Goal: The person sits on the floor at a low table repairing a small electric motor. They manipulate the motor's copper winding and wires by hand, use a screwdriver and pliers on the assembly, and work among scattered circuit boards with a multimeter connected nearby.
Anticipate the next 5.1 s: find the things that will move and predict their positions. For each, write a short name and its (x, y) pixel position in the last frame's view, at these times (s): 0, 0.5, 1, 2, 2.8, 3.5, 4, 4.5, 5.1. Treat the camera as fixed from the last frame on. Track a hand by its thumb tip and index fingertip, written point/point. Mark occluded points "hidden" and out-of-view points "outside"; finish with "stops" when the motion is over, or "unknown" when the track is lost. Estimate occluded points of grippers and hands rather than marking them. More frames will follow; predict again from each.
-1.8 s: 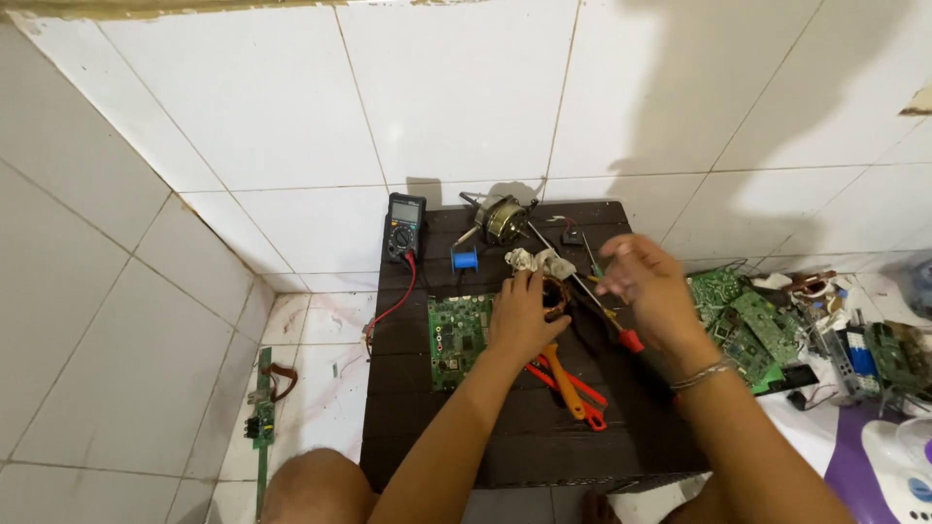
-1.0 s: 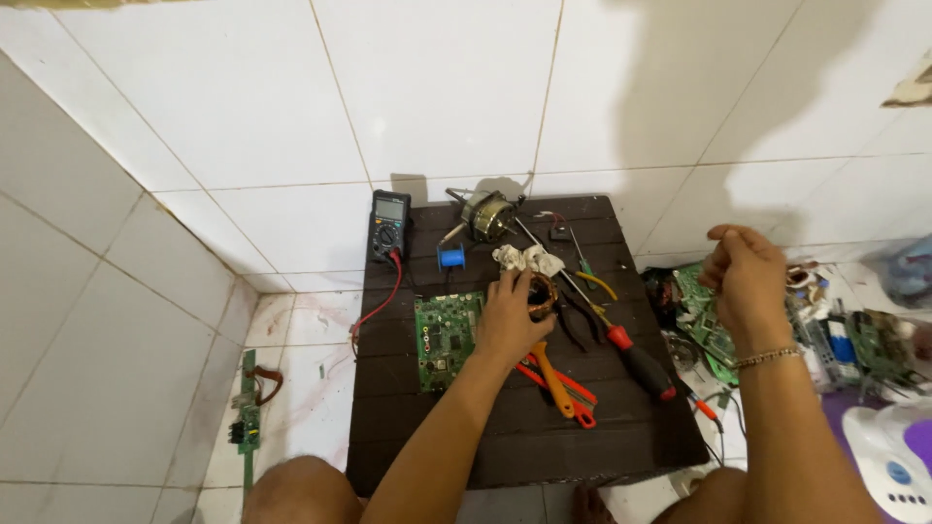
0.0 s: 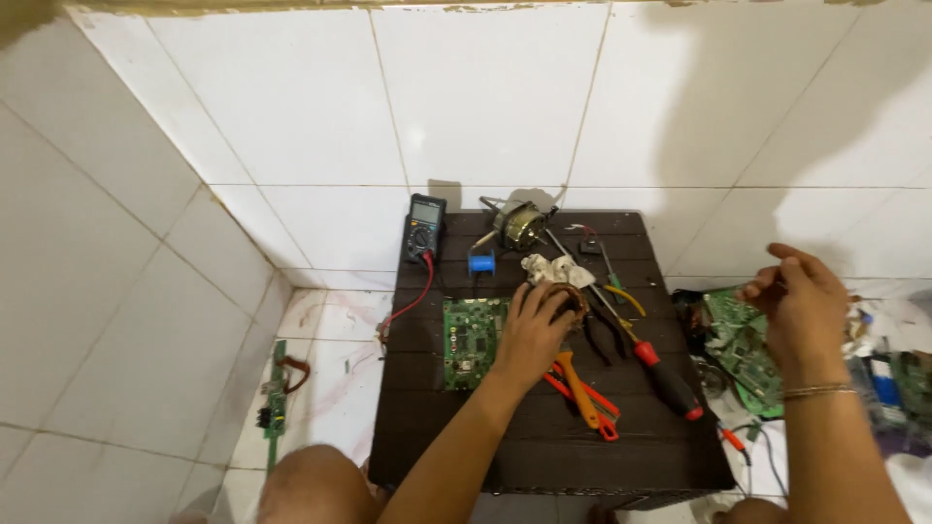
thin strand of wire: hidden hidden (653, 296) (604, 272) (601, 283) (589, 286) (601, 286) hidden hidden
left hand: (577, 326)/(563, 313) (681, 309)/(658, 280) (631, 307)/(629, 305) (607, 277)/(605, 264) (593, 294)/(596, 298) (583, 296)/(580, 294) (549, 298)/(549, 293) (553, 302)/(551, 299) (559, 298)/(556, 301)
right hand: (750, 247)/(732, 237) (742, 233)/(719, 226) (800, 225)/(785, 217) (603, 282)/(588, 305) (622, 282)/(611, 288) (603, 294)/(599, 297) (636, 273)/(635, 276) (630, 283)/(630, 279) (596, 308)/(592, 301)

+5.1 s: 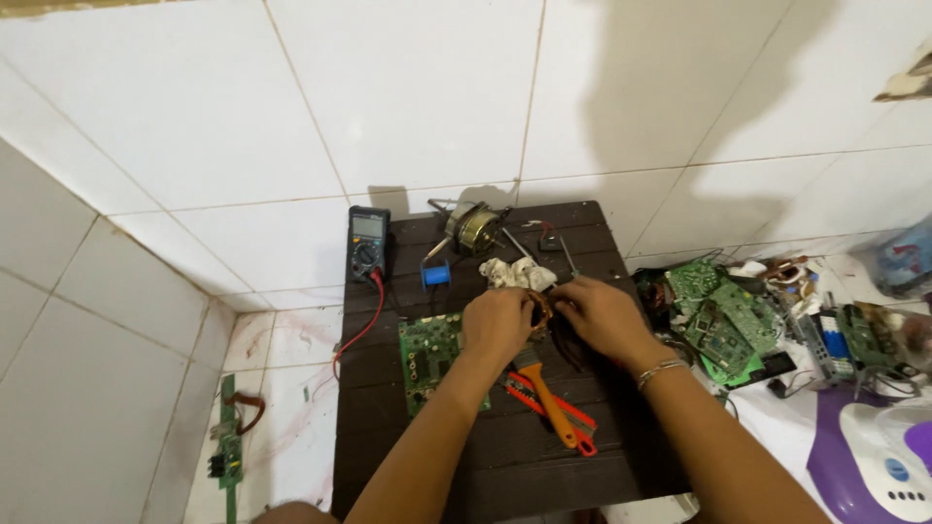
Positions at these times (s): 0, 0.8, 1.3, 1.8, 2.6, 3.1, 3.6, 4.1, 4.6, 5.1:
left hand: (523, 301)/(521, 304) (531, 301)/(526, 303) (531, 283)/(515, 267) (532, 281)/(553, 244) (555, 291)/(534, 238) (592, 253)/(575, 212) (529, 308)/(514, 283) (542, 332)/(513, 288) stops
right hand: (562, 306)/(558, 299) (558, 307)/(560, 301) (612, 244)/(596, 250) (555, 289)/(547, 286) (614, 241)/(582, 252) (565, 297)/(548, 278) (684, 239)/(657, 238) (683, 292)/(686, 278) (567, 313)/(556, 282) (564, 310)/(552, 308)

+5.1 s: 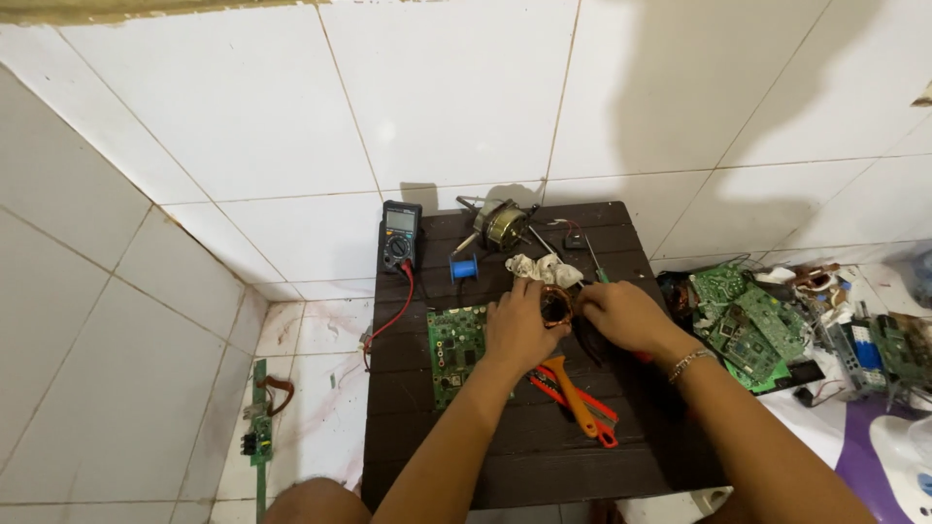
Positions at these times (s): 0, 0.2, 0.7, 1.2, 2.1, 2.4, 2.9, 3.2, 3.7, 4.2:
thin strand of wire: hidden hidden hidden hidden hidden (612, 280) (611, 256) (602, 267) (589, 285) (572, 284)
left hand: (565, 329)/(538, 286) (564, 327)/(537, 286) (566, 325)/(539, 284) (571, 319)/(569, 310) (677, 355)/(660, 330) (564, 267)/(571, 271) (519, 245)/(519, 267) (531, 232)/(511, 207) (576, 290)/(573, 287) (560, 288)/(554, 285)
right hand: (590, 307)/(578, 305) (588, 301)/(576, 302) (603, 308)/(600, 312) (646, 291)/(635, 291) (695, 250)/(656, 277) (662, 277)/(659, 282) (705, 258)/(705, 260) (624, 304)/(619, 297) (609, 291)/(601, 298) (588, 285)/(583, 292)

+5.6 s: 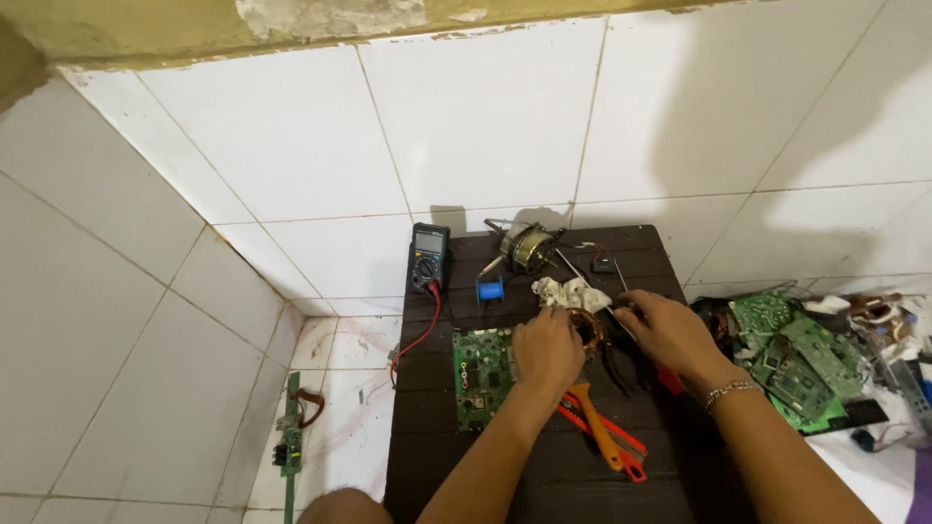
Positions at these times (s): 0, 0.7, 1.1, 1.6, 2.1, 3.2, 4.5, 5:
left hand: (569, 327)/(565, 327) (577, 320)/(569, 326) (590, 316)/(574, 321) (579, 327)/(568, 319) (575, 308)/(596, 291) (600, 315)/(600, 296) (589, 292)/(572, 257) (594, 359)/(581, 307)
right hand: (619, 312)/(620, 299) (614, 322)/(612, 310) (608, 332)/(606, 325) (621, 317)/(622, 315) (606, 318)/(599, 317) (603, 333)/(600, 295) (684, 262)/(657, 274) (923, 201)/(877, 216)

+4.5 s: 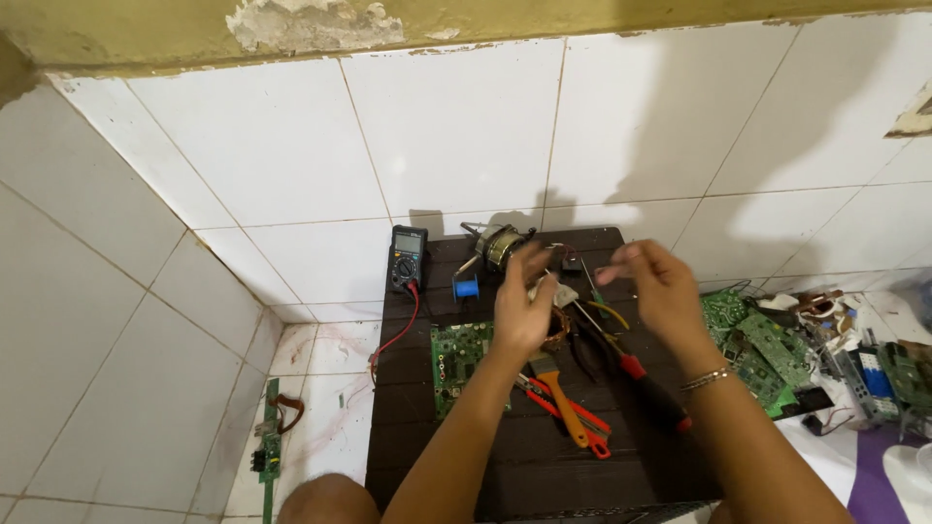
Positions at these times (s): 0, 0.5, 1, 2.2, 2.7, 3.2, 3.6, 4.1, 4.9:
copper-wound motor stator ring: (553, 326) (548, 326) (549, 324) (553, 326) (543, 324) (531, 332) stops
thin strand of wire: hidden hidden hidden hidden hidden (667, 188) (578, 285) (578, 291) (579, 301)
left hand: (551, 277)/(536, 247) (561, 345)/(548, 298) (556, 344)/(548, 299) (564, 348)/(556, 302) (561, 340)/(562, 332) (630, 318)/(624, 301) (577, 283)/(575, 278) (520, 272)/(524, 271) (562, 310)/(554, 310)
right hand: (633, 248)/(612, 260) (814, 184)/(781, 198) (793, 214)/(780, 221) (856, 191)/(830, 197) unknown

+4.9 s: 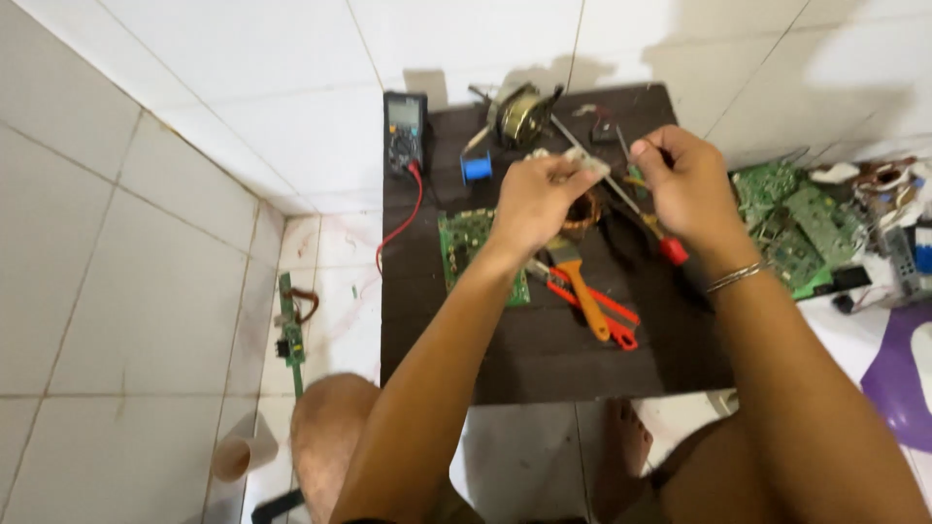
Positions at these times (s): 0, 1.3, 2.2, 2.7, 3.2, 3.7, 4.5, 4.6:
copper-wound motor stator ring: (577, 213) (584, 185) (584, 191) (581, 189) (583, 201) stops
thin strand of wire: (617, 164) hidden hidden hidden hidden (622, 165) (612, 95) (613, 104)
left hand: (597, 177)/(584, 178) (566, 188)/(560, 188) (574, 184)/(566, 192) (581, 177)/(568, 187) (584, 154)/(572, 147) (608, 183)/(622, 161) (592, 83)/(575, 64) (604, 148)/(569, 122)
right hand: (639, 149)/(637, 165) (622, 171)/(622, 173) (602, 194)/(602, 191) (604, 190)/(602, 188) (660, 131)/(650, 135) (626, 155)/(624, 167) (648, 104)/(615, 121) (662, 86)/(623, 103)

